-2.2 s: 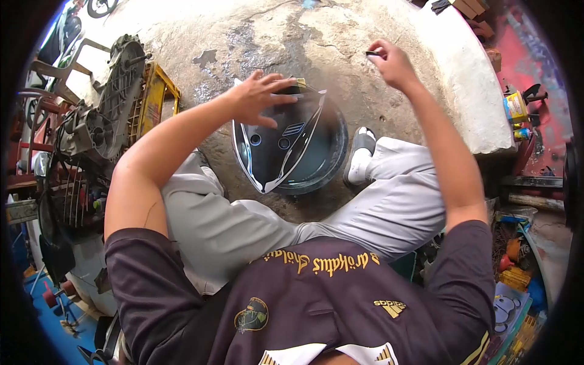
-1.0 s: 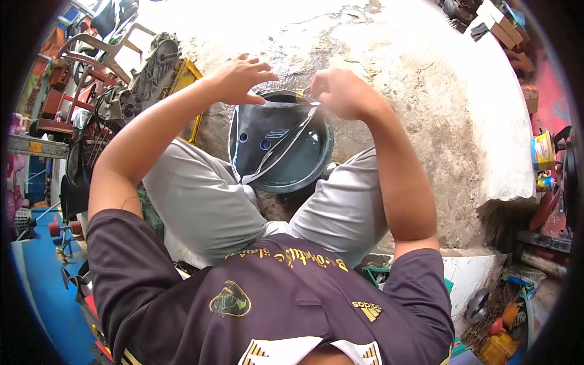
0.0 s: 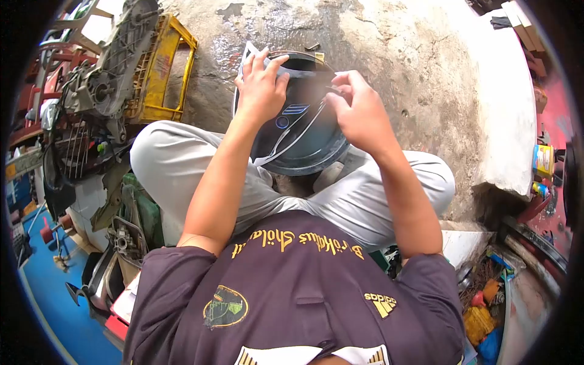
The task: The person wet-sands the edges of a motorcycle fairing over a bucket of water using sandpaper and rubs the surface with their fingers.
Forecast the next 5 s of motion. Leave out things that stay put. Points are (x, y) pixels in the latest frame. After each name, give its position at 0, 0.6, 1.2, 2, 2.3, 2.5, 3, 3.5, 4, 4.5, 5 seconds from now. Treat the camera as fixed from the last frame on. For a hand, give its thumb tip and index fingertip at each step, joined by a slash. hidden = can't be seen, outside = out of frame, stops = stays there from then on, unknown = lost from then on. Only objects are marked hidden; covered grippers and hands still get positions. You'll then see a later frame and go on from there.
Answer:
black motorcycle fairing with white edges: (278, 111) (280, 112) (281, 111) (280, 111) (284, 114) (285, 116) (287, 117) stops
small folded piece of sandpaper: (334, 89) (312, 104) (305, 111) (307, 109) (321, 105) (317, 114) (312, 118) (311, 117) (299, 121) (310, 117) (319, 113)
left hand: (286, 79)/(287, 58) (290, 86)/(277, 61) (289, 86)/(277, 61) (289, 86)/(275, 63) (292, 92)/(273, 71) (292, 94)/(272, 74) (283, 106)/(270, 75) stops
right hand: (331, 91)/(335, 84) (308, 103)/(311, 104) (302, 110)/(307, 111) (305, 110)/(309, 109) (317, 107)/(321, 107) (315, 114)/(319, 114) (313, 117)/(317, 112) (312, 115)/(319, 108) (302, 122)/(307, 115) (312, 115)/(318, 113) (318, 109)/(325, 109)

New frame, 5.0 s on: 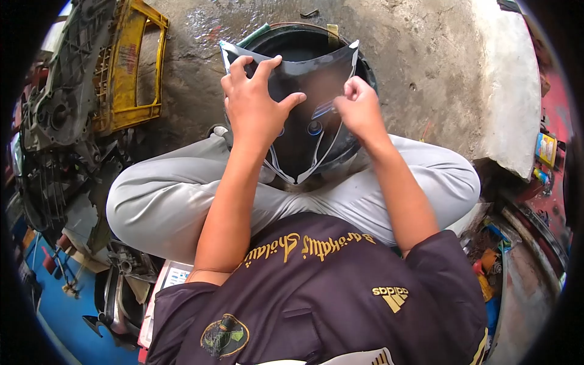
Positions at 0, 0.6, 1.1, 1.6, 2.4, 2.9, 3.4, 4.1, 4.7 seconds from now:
small folded piece of sandpaper: (337, 101) (331, 107) (332, 106) (331, 105) (332, 106) (329, 108) (320, 113) (329, 108) (334, 104)
right hand: (336, 97)/(345, 97) (329, 108)/(337, 106) (334, 103)/(340, 100) (334, 103)/(341, 98) (332, 104)/(339, 97) (331, 106)/(338, 99) (324, 110)/(331, 102) (328, 109)/(336, 101) (334, 109)/(340, 100)

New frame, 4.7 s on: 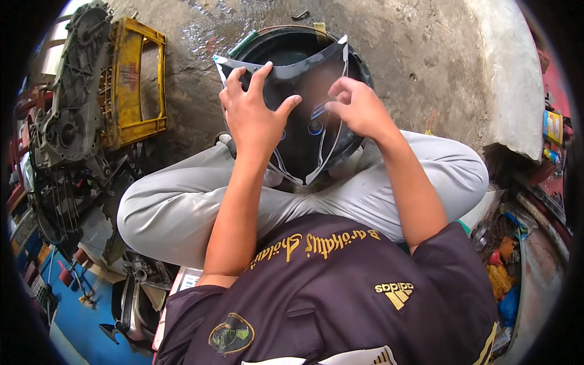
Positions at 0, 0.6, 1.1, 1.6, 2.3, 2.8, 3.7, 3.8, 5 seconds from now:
small folded piece of sandpaper: (329, 101) (335, 96) (323, 106) (325, 102) (325, 101) (327, 98) (322, 100) (330, 96) (317, 106)
right hand: (329, 106)/(335, 96) (337, 97)/(338, 91) (325, 108)/(328, 101) (326, 102)/(330, 100) (323, 99)/(327, 96) (328, 94)/(332, 90) (326, 95)/(329, 91) (332, 92)/(335, 89) (324, 99)/(329, 93)

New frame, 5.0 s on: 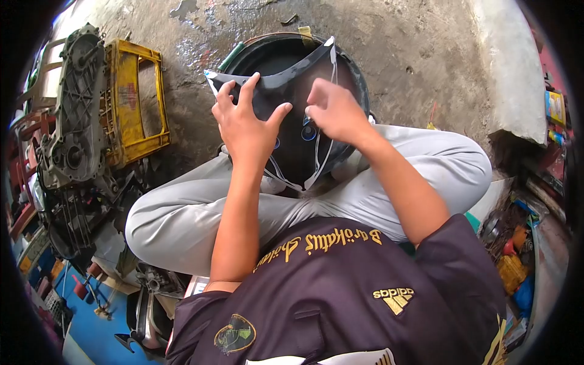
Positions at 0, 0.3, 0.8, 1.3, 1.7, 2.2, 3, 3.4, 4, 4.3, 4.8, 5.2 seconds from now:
small folded piece of sandpaper: (308, 111) (313, 106) (311, 107) (316, 103) (310, 110) (313, 104) (325, 94) (312, 106) (311, 106) (308, 107) (332, 89) (318, 102)
right hand: (315, 104)/(319, 97) (316, 102)/(320, 97) (316, 100)/(321, 96) (319, 99)/(322, 94) (318, 100)/(319, 95) (317, 100)/(319, 95) (324, 93)/(325, 89) (317, 101)/(317, 97) (316, 101)/(315, 88) (316, 102)/(315, 92) (329, 88)/(332, 80) (319, 101)/(322, 88)

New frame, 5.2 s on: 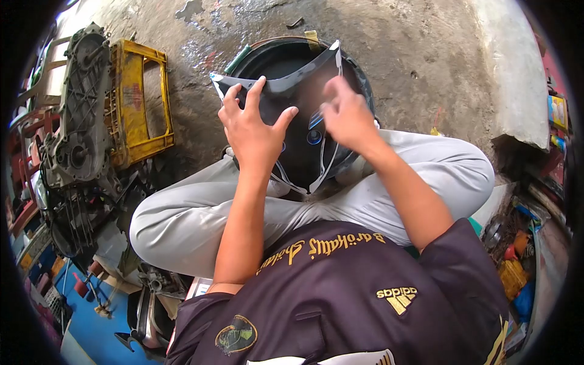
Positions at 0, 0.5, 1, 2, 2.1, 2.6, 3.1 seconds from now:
small folded piece of sandpaper: (324, 107) (331, 99) (329, 100) (315, 115) (325, 106) (316, 114) (333, 102)
right hand: (325, 106)/(328, 93) (328, 103)/(329, 92) (324, 102)/(328, 94) (323, 110)/(325, 105) (329, 103)/(331, 99) (324, 105)/(326, 99) (331, 100)/(333, 90)

